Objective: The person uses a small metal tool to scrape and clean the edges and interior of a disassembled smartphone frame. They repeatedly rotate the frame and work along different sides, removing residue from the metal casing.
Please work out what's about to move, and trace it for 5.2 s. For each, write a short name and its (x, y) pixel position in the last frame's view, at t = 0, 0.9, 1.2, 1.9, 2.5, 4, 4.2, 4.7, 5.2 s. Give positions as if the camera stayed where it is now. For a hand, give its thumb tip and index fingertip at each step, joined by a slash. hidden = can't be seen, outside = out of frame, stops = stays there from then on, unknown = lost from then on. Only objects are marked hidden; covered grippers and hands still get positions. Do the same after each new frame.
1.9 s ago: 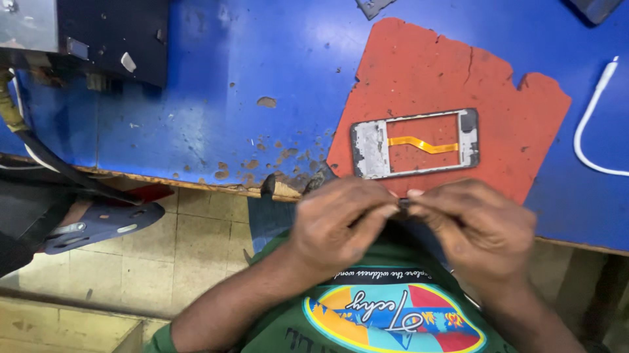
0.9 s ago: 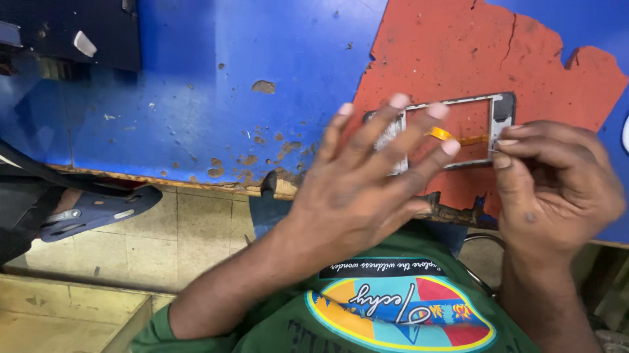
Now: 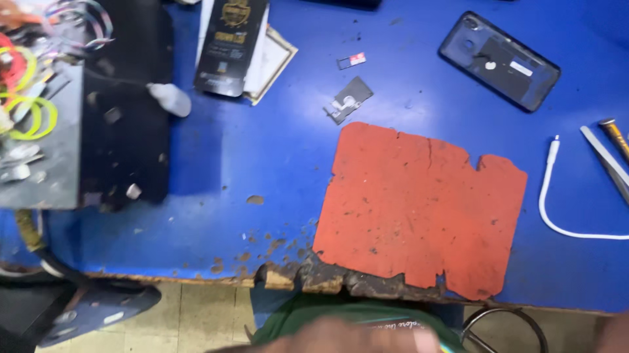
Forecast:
smartphone frame with orange ribbon cable: hidden (423, 244) (418, 240) (415, 240) (419, 240) (417, 242) (417, 244) (407, 246) (419, 240)
small flat metal scraping blade: hidden (392, 231) (375, 223) (375, 235) (375, 233) (376, 255) (375, 261) (401, 245) (378, 229)
left hand: (399, 313)/(372, 265) (369, 269)/(351, 203) (370, 266)/(350, 199) (369, 267)/(348, 196) (371, 267)/(351, 198) (368, 269)/(361, 201) (362, 270)/(361, 203) (374, 280)/(357, 208) (375, 275)/(379, 249)
right hand: (592, 229)/(606, 225) (407, 231)/(402, 221) (386, 222)/(384, 212) (388, 234)/(382, 227) (389, 233)/(384, 224) (389, 254)/(386, 248) (387, 264)/(383, 253) (410, 245)/(411, 240) (390, 230)/(388, 223)

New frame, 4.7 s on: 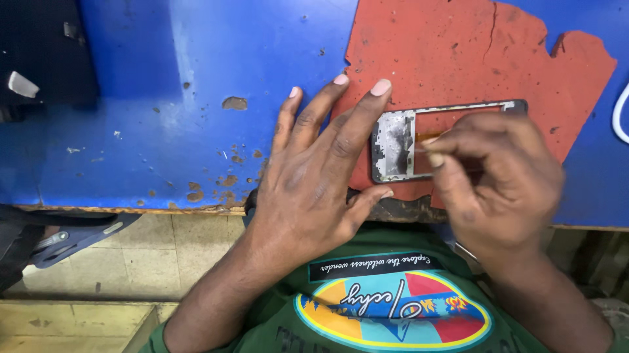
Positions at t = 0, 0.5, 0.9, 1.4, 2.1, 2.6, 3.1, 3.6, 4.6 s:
small flat metal scraping blade: (424, 149) (395, 130) (391, 141) (391, 142) (393, 130) (394, 122) (397, 128) (411, 125) (413, 132)
left hand: (386, 193)/(375, 92) (386, 187)/(395, 156) (385, 188)/(397, 155) (389, 189)/(397, 159) (393, 192)/(396, 162) (391, 191)/(402, 161) (394, 195)/(398, 167) (392, 193)/(398, 164) (390, 196)/(393, 166)
right hand: (436, 149)/(439, 142) (410, 131)/(410, 120) (400, 141)/(405, 131) (400, 143)/(405, 133) (404, 130)/(405, 117) (398, 121)/(405, 112) (406, 134)/(409, 121) (408, 128)/(413, 122) (414, 127)/(419, 120)

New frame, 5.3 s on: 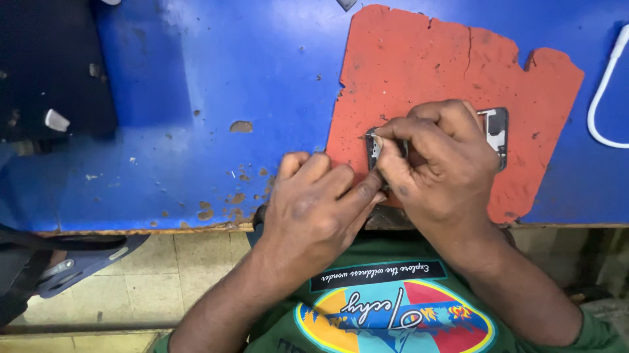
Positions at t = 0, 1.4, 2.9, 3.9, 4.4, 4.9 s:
smartphone frame with orange ribbon cable: (437, 149) (439, 147) (439, 147) (439, 132) stops
small flat metal scraping blade: (374, 137) (387, 145) (394, 145) (376, 152) (375, 158) (377, 159)
left hand: (379, 198)/(383, 172) (380, 201)/(382, 185) (378, 202)/(384, 178) (358, 205)/(368, 172) (359, 207)/(373, 171) (357, 205)/(374, 173)
right hand: (386, 134)/(389, 126) (391, 143)/(393, 137) (396, 143)/(401, 138) (384, 157)/(390, 155) stops

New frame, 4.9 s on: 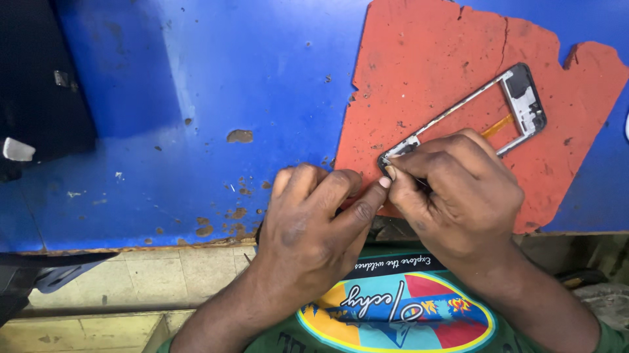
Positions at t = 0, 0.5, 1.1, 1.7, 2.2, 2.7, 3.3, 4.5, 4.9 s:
smartphone frame with orange ribbon cable: (463, 136) (462, 135) (460, 137) (459, 136) (459, 135) (458, 135) (459, 135) (462, 149) (368, 203)
left hand: (367, 214)/(386, 182) (366, 216)/(384, 184) (368, 218)/(384, 181) (366, 218)/(384, 183) (364, 217)/(383, 180) (362, 219)/(382, 180) (363, 218)/(384, 179) (411, 219)/(386, 154) (391, 263)/(284, 146)
right hand: (393, 163)/(404, 161) (396, 166)/(410, 166) (395, 159)/(407, 159) (396, 162)/(407, 161) (396, 159)/(409, 164) (395, 164)/(406, 163) (397, 161)/(412, 164) (517, 148)/(530, 141) (617, 132)/outside

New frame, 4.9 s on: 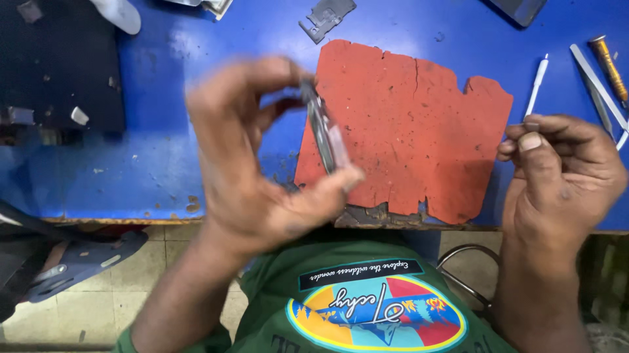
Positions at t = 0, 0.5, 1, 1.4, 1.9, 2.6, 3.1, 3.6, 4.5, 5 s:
smartphone frame with orange ribbon cable: (326, 132) (361, 162) (361, 168) stops
small flat metal scraping blade: hidden (413, 104) (389, 116) (386, 123) (387, 122) (388, 123) (389, 125) stops
left hand: (343, 180)/(275, 92) (386, 89)/(367, 91) (371, 104)/(368, 102) stops
right hand: (528, 132)/(537, 126) (423, 113)/(422, 94) (384, 119)/(389, 109) (384, 125)/(388, 118) (382, 123)/(388, 116) (382, 126)/(388, 119) (385, 127)/(389, 121) (384, 130)/(388, 124) stops

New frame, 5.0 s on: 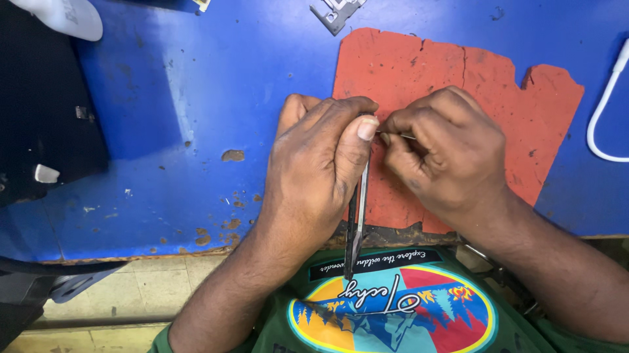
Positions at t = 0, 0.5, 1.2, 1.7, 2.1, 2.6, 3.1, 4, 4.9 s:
smartphone frame with orange ribbon cable: (359, 195) (360, 196) (359, 198) (359, 197) (359, 198) (359, 197) (346, 184) (433, 267) (473, 198)
small flat metal scraping blade: (396, 135) (396, 140) (395, 141) (394, 141) (392, 145) (393, 148) (474, 159) (479, 175) (479, 175)
left hand: (372, 121)/(370, 109) (372, 121)/(370, 111) (372, 124)/(370, 111) (371, 124)/(370, 111) (372, 122)/(371, 110) (372, 122)/(370, 113) (355, 124)/(352, 75) outside/(386, 222) (335, 216)/(364, 176)
right hand: (390, 139)/(394, 132) (389, 142)/(396, 134) (386, 143)/(393, 134) (387, 144)/(394, 136) (388, 145)/(393, 136) (391, 147)/(395, 140) (469, 164)/(478, 155) (489, 258)/(474, 195) (535, 209)/(576, 114)

